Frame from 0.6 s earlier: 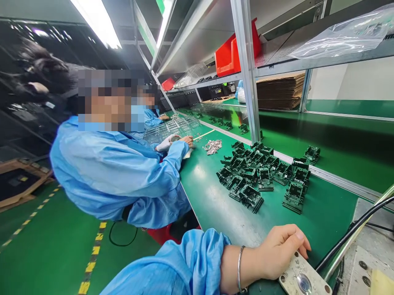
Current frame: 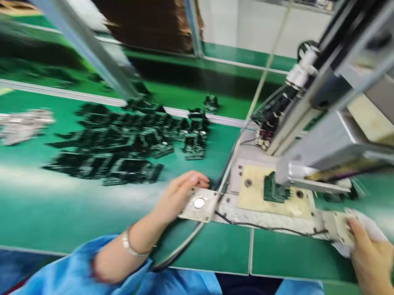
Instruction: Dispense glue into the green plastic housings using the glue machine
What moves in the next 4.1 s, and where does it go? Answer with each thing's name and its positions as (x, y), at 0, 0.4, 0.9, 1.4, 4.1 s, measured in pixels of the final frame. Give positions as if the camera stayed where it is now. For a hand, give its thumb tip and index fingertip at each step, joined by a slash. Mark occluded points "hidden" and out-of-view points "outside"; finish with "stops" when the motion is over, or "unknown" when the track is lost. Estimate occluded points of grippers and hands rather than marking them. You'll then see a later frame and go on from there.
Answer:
white wiping cloth: (364, 228) (363, 228) (362, 228) (369, 227) (354, 228)
left hand: (204, 176)/(205, 184) (205, 181)/(205, 186) (205, 184)/(205, 187) (210, 184)/(208, 188) unknown
right hand: (347, 213)/(348, 222) (346, 216)/(343, 215) (344, 216)/(343, 215) (351, 215)/(350, 215) (341, 215)/(336, 214)

